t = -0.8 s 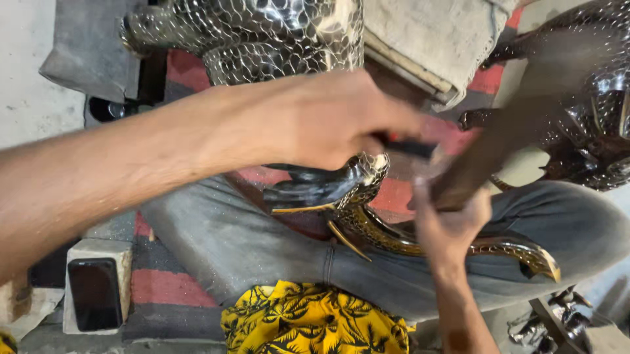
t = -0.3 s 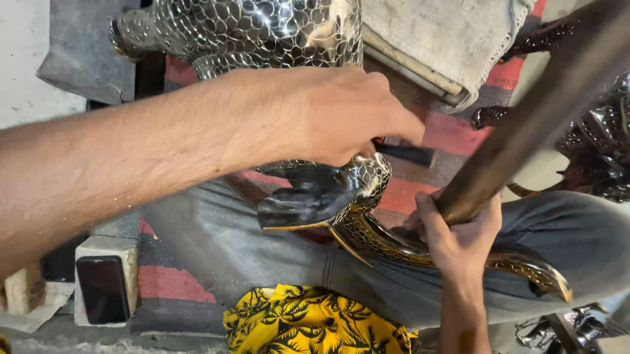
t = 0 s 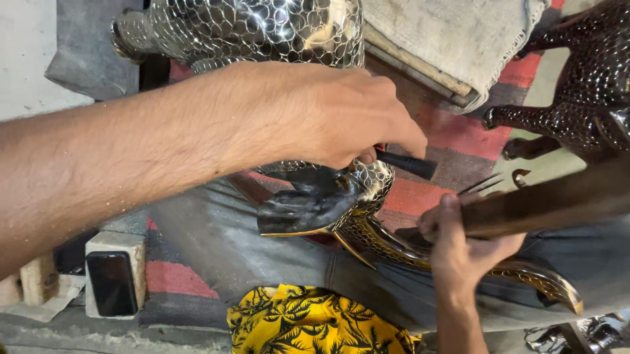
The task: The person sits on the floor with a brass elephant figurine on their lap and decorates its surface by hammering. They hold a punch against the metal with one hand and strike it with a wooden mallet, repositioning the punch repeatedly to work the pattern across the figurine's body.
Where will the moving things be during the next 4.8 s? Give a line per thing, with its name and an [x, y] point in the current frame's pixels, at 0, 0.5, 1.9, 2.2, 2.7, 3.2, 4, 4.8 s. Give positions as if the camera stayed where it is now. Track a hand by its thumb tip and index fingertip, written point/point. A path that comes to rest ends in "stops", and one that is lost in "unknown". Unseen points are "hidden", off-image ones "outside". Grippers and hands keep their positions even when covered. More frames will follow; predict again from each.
dark wooden mallet stick: [546, 200] [565, 182] [338, 136] [264, 81] [380, 64] [616, 155] [473, 159] [390, 59]
dark metal punch with red band: [399, 161] [392, 148] hidden [325, 132] [355, 118] [395, 106] [402, 131] [330, 129]
left hand: [364, 155]/[423, 151] [352, 147]/[406, 127] [325, 153]/[321, 139] [336, 142]/[334, 123] [363, 140]/[372, 105] [380, 131]/[415, 83] [363, 133]/[411, 117] [338, 140]/[332, 113]
right hand: [450, 195]/[481, 195] [461, 191]/[486, 192] [477, 147]/[479, 100] [467, 124]/[487, 87] [471, 121]/[501, 78] [506, 228]/[535, 206] [434, 198]/[474, 189] [494, 151]/[547, 95]

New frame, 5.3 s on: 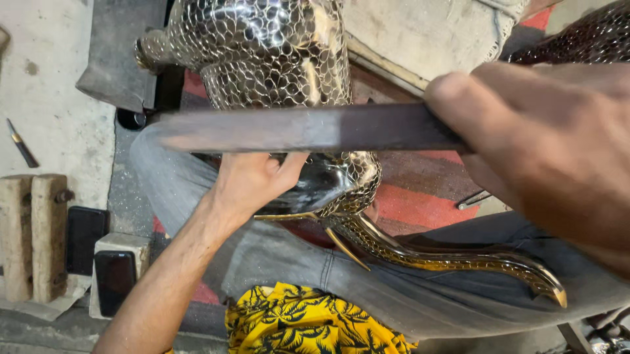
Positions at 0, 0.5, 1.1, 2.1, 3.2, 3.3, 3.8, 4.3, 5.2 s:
dark wooden mallet stick: [320, 129] [333, 106] [257, 137] [355, 82] [506, 127] [512, 165] [475, 158] [394, 96] [214, 81]
dark metal punch with red band: [304, 132] [292, 141] hidden [331, 111] [390, 128] [390, 127] [382, 111] [329, 98] hidden
left hand: [310, 140]/[312, 123] [319, 137]/[308, 121] [300, 171]/[297, 133] [339, 126]/[343, 98] [355, 130]/[403, 117] [367, 128]/[416, 113] [350, 117]/[386, 96] [335, 115]/[337, 86] [307, 132]/[305, 117]
right hand: [449, 154]/[451, 102] [465, 150]/[468, 102] [454, 159]/[435, 95] [455, 119]/[484, 80] [455, 215]/[505, 201] [435, 223]/[484, 207] [452, 209]/[501, 180] [470, 188]/[487, 133] [439, 179]/[411, 110]

